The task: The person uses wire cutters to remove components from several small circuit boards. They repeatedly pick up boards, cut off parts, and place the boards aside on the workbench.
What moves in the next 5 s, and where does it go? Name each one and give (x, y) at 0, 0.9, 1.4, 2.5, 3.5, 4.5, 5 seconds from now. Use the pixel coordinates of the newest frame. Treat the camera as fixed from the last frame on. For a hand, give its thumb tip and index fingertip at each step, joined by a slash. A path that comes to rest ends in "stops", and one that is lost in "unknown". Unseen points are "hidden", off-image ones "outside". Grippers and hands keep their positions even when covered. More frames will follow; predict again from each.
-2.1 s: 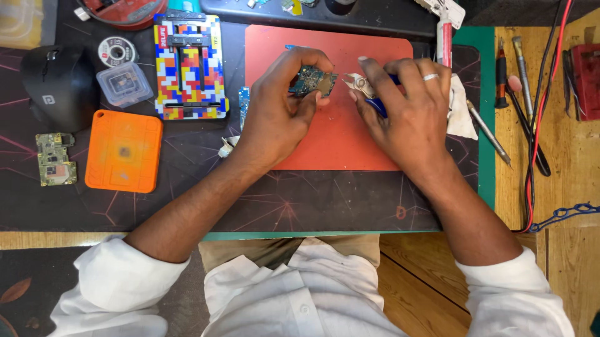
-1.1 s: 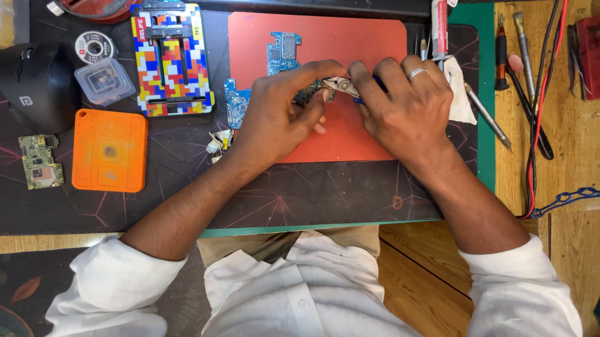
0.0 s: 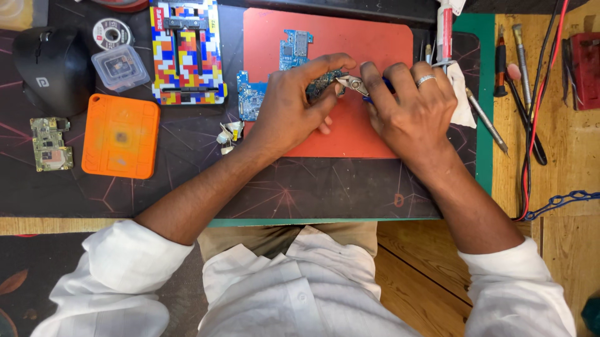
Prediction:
blue-handled wire cutters: (364, 90) (494, 76) (401, 68) (390, 121) (397, 69) (386, 79) (386, 79)
small metal shield cover: (337, 88) (456, 46) (363, 56) (370, 82) hidden hidden hidden
left hand: (338, 90)/(350, 65) (334, 87)/(338, 58) (333, 95)/(344, 53) (354, 94)/(371, 44) (299, 107)/(282, 71) (317, 97)/(319, 57) (316, 92)/(316, 69)
right hand: (382, 98)/(370, 69) (433, 66)/(444, 35) (402, 72)/(399, 52) (381, 120)/(363, 141) (380, 83)/(374, 57) (379, 100)/(359, 68) (378, 99)/(360, 69)

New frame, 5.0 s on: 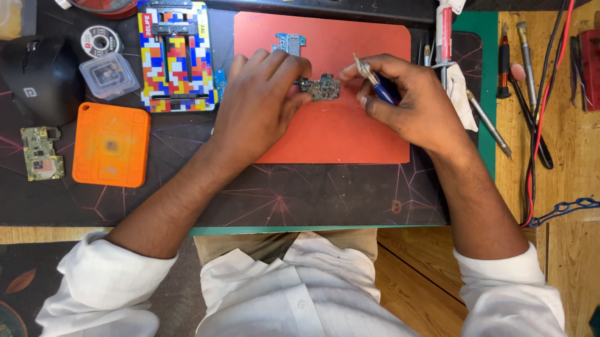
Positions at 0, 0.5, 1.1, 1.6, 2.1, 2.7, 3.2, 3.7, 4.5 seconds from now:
blue-handled wire cutters: (377, 83) (383, 78) (381, 79) (381, 71) (382, 74) (377, 76) (380, 77) (397, 64) (401, 61)
small dark blue circuit board: (320, 88) (305, 75) (278, 47) (278, 47) (278, 47) (278, 47) hidden hidden hidden
notched blue circuit board: (219, 81) (219, 81) (219, 81) (226, 58) (260, 44) (269, 25) (264, 15) (241, 26) (241, 26)
green circuit board with metal shields: (42, 154) (42, 154) (42, 154) (42, 154) (42, 154) (42, 154) (42, 154) (25, 152) (316, 95)
left hand: (307, 98)/(305, 75) (312, 104)/(312, 62) (211, 71)/(209, 51) (227, 71)/(217, 74) (215, 35)/(231, 53) (253, 65)/(262, 26) (276, 49)/(286, 29) (26, 154)/outside (297, 109)/(318, 87)
right hand: (370, 104)/(351, 74) (367, 98)/(353, 69) (368, 97)/(355, 70) (373, 90)/(358, 59) (372, 96)/(359, 64) (368, 98)/(355, 63) (372, 99)/(359, 64) (378, 78)/(369, 45) (375, 67)/(387, 26)

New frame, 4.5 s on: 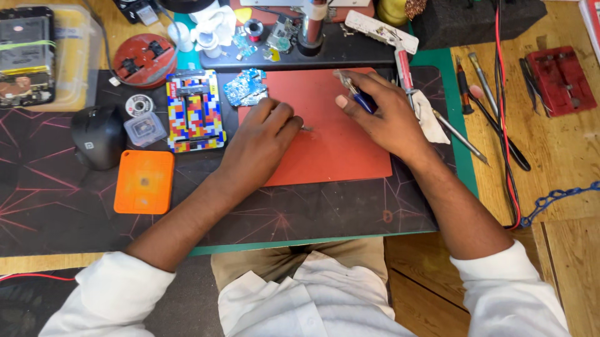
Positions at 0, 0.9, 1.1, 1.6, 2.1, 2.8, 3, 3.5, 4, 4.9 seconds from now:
blue-handled wire cutters: (357, 95) (340, 121) (338, 122) (339, 121) (345, 113) (329, 118) (328, 119) (328, 121) (324, 123) (321, 116)
green circuit board with metal shields: (304, 129) (297, 124) (295, 125) (307, 135) (314, 142) (290, 122) (292, 123) (291, 124) (291, 126) (296, 133)
left hand: (288, 140)/(301, 121) (290, 153)/(297, 108) (289, 149)/(299, 107) (286, 138)/(306, 105) (321, 167)/(307, 123) (294, 131)/(296, 113) (295, 133)/(299, 114) (297, 132)/(297, 110) (294, 133)/(297, 113) (295, 123)/(304, 112)
right hand: (338, 101)/(343, 73) (327, 136)/(331, 105) (325, 138)/(329, 106) (324, 135)/(328, 105) (330, 123)/(338, 98) (314, 126)/(324, 94) (313, 128)/(325, 95) (315, 128)/(325, 98) (326, 134)/(329, 103) (328, 112)/(326, 94)

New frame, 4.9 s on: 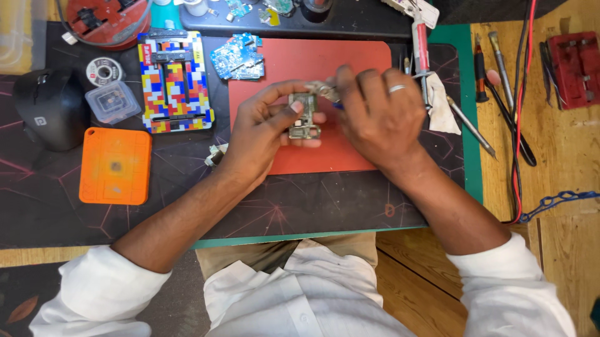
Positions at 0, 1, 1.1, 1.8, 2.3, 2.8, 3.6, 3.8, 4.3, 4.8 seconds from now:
blue-handled wire cutters: (335, 96) (329, 108) (328, 109) (342, 102) (338, 107) (332, 108) (326, 111) (327, 108) (323, 105) (361, 95)
green circuit board with metal shields: (303, 116) (293, 112) (294, 111) (309, 114) (293, 115) (290, 117) (300, 115) (295, 118) (298, 125) (299, 104)
left hand: (302, 103)/(311, 88) (304, 112)/(299, 96) (304, 113)/(302, 97) (310, 111)/(318, 100) (307, 118)/(307, 99) (306, 115)/(306, 103) (304, 119)/(305, 105) (308, 119)/(306, 107) (304, 109)/(312, 87) (303, 108)/(299, 96)
right hand: (343, 91)/(344, 70) (338, 109)/(335, 79) (338, 104)/(336, 81) (354, 104)/(344, 69) (345, 116)/(338, 72) (340, 113)/(336, 75) (329, 107)/(336, 89) (329, 101)/(334, 79) (331, 94)/(334, 75) (337, 106)/(345, 78)

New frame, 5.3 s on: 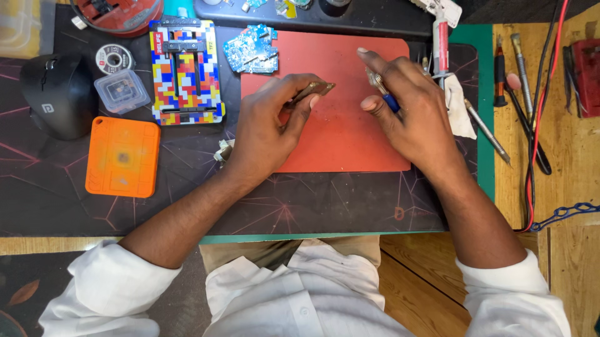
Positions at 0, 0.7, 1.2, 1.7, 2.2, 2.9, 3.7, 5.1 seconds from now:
blue-handled wire cutters: (384, 92) (349, 97) (345, 99) (341, 96) (344, 94) (351, 94) (345, 96) (351, 88)
green circuit board with metal shields: (308, 94) (306, 97) (304, 100) (305, 100) (315, 107) (303, 103) stops
left hand: (316, 99)/(320, 82) (320, 100)/(317, 78) (319, 101)/(316, 81) (319, 100)/(316, 84) (320, 103)/(329, 99) (315, 107)/(320, 91) (317, 108)/(317, 95) (312, 107)/(315, 94)
right hand: (352, 106)/(361, 51) (330, 111)/(349, 61) (339, 108)/(357, 62) (348, 98)/(357, 61) (366, 85)/(359, 61) (359, 94)/(353, 56) (366, 97)/(355, 55) (355, 97)/(360, 55)

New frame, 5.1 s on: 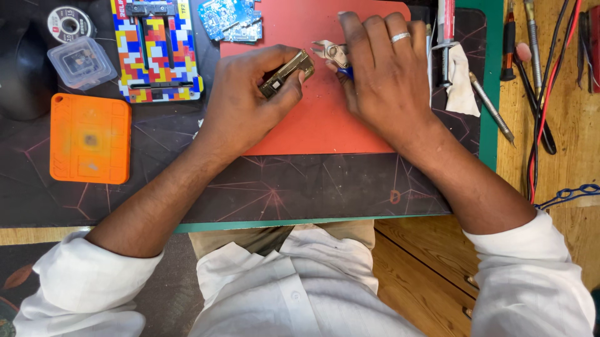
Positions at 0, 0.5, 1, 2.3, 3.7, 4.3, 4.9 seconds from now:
blue-handled wire cutters: (340, 59) (334, 68) (327, 69) (323, 60) (338, 62) (342, 59) (335, 61)
left hand: (296, 80)/(301, 65) (295, 81)/(300, 63) (289, 80)/(290, 69) (302, 69)/(311, 68) (311, 72)/(306, 56) (307, 69)/(302, 57) (293, 70)/(292, 63)
right hand: (345, 70)/(350, 19) (353, 77)/(346, 25) (349, 69)/(345, 30) (347, 59)/(349, 31) (360, 70)/(349, 24) (358, 46)/(359, 14) (360, 40)/(357, 21)

